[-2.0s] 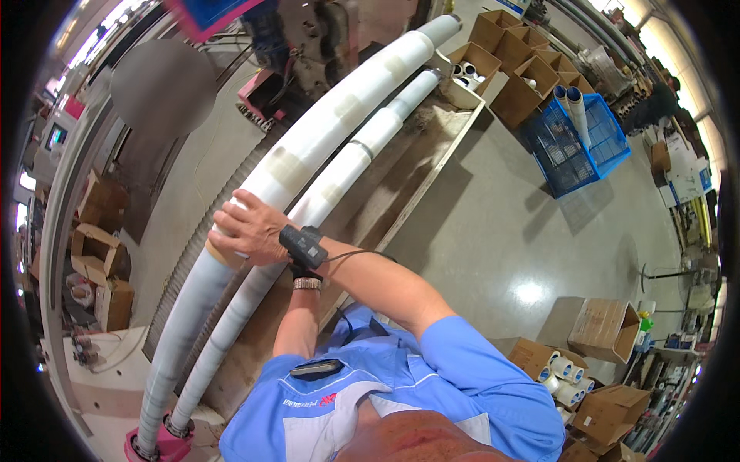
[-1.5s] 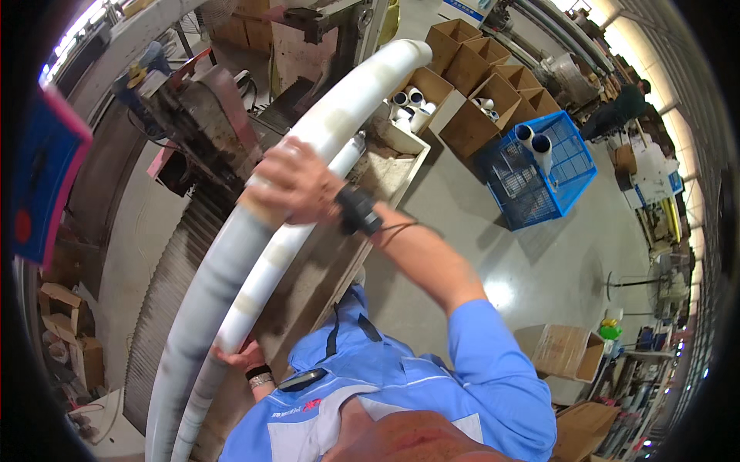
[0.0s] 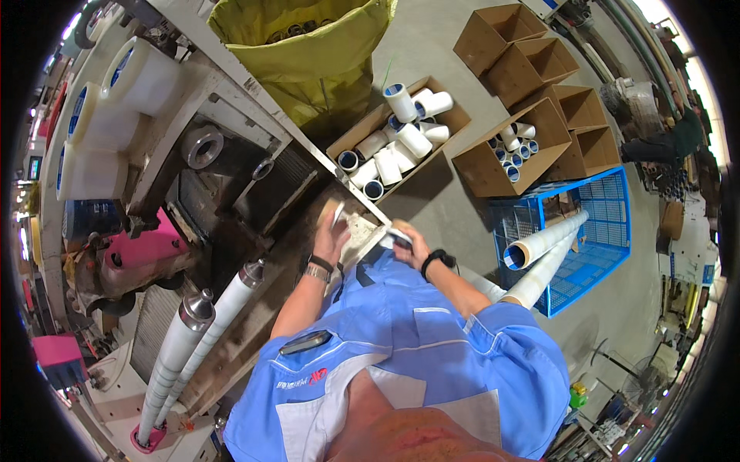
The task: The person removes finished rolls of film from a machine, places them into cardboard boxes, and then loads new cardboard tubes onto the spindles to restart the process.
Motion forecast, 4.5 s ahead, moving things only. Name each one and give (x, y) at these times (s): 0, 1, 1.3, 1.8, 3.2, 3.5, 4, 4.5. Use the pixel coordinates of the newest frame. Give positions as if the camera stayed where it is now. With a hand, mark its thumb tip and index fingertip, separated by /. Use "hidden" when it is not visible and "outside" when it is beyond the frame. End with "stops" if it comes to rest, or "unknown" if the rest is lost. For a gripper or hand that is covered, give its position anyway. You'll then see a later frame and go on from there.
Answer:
thick long white film roll: (541, 274) (541, 274) (537, 268) (537, 271) (313, 219) (277, 207) (296, 184) (181, 337)
left hand: (329, 213)/(340, 214) (423, 255)/(422, 250) (488, 277)/(477, 263) (489, 307)/(490, 266) (205, 323)/(202, 276) (217, 309)/(208, 265) (187, 336)/(188, 321) (312, 281)/(314, 276)
right hand: (401, 229)/(393, 233) (522, 311)/(509, 308) (518, 270)/(503, 254) (537, 261)/(523, 246) (525, 111)/(496, 89) (458, 66)/(426, 54) (349, 236)/(339, 229) (457, 262)/(450, 269)

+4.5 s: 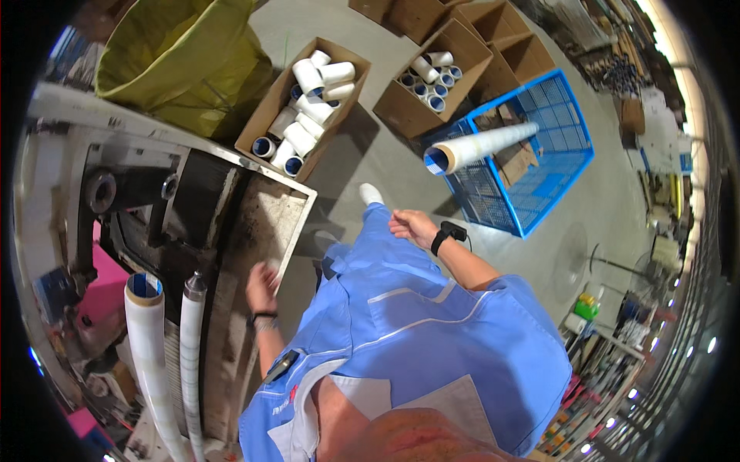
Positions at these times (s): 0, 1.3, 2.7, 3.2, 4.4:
thin long white film roll: (480, 146) (443, 179) (284, 143) (240, 197) (193, 400)
left hand: (257, 277)/(260, 271) (393, 254)/(339, 207) (199, 287)/(203, 269) (209, 286)/(207, 277) (190, 416)/(202, 412)
right hand: (394, 212)/(391, 221) (476, 159)/(463, 154) (335, 75)/(323, 76) (244, 201)/(240, 202) (200, 396)/(183, 392)

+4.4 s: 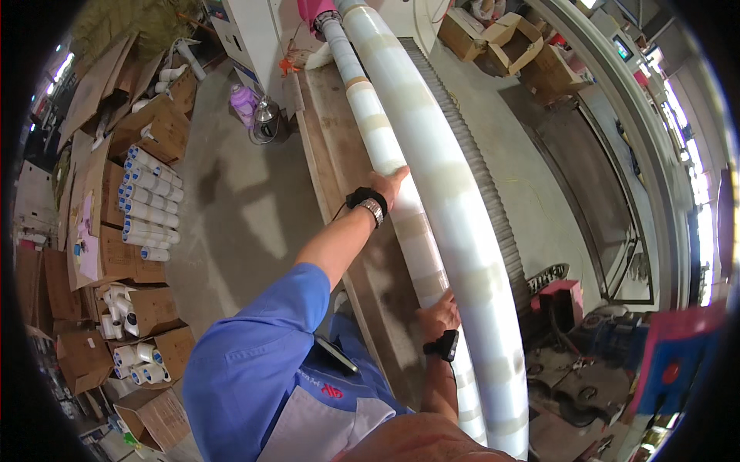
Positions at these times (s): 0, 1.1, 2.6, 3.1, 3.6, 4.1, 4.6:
thick long white film roll: (462, 231) (462, 231) (425, 78) (415, 62) (418, 67) (416, 72) (419, 78)
thin long white film roll: (416, 237) (388, 136) (390, 131) (393, 131) (390, 130) (388, 125) (436, 221)
left hand: (403, 172)/(381, 178) (384, 89)/(366, 96) (390, 97)/(369, 102) (396, 104)/(373, 107) (393, 99)/(372, 106) (390, 93)/(371, 102) (360, 128)/(358, 133)
right hand: (425, 314)/(449, 293) (397, 200)/(421, 182) (380, 58)/(407, 37) (365, 32)/(393, 17) (364, 33)/(393, 17) (364, 30)/(392, 17) (361, 39)/(373, 18)

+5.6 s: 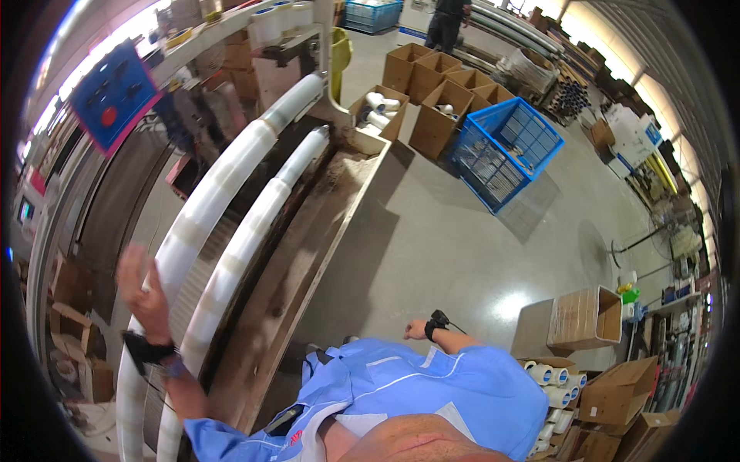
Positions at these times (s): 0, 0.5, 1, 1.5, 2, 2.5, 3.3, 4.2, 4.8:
left hand: (147, 263)/(139, 249) (109, 88)/(111, 72) unknown
right hand: (402, 339)/(406, 334) (416, 341)/(420, 346) (408, 282)/(411, 289) (404, 224)/(405, 226) (411, 237)/(412, 239) (398, 239)/(398, 243) (400, 250)/(400, 251) (393, 232)/(394, 235) (396, 225)/(397, 230)

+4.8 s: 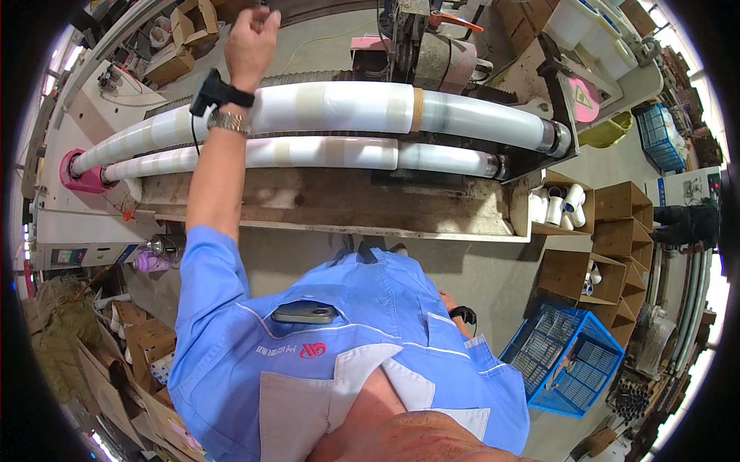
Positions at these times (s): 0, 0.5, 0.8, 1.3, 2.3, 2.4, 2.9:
left hand: (277, 14)/(264, 17) outside outside outside outside outside outside
right hand: (432, 290)/(429, 292) (429, 299)/(428, 301) (429, 300)/(426, 302) (429, 300)/(430, 302) (435, 295)/(434, 297) (434, 293)/(431, 295) (430, 273)/(428, 273)

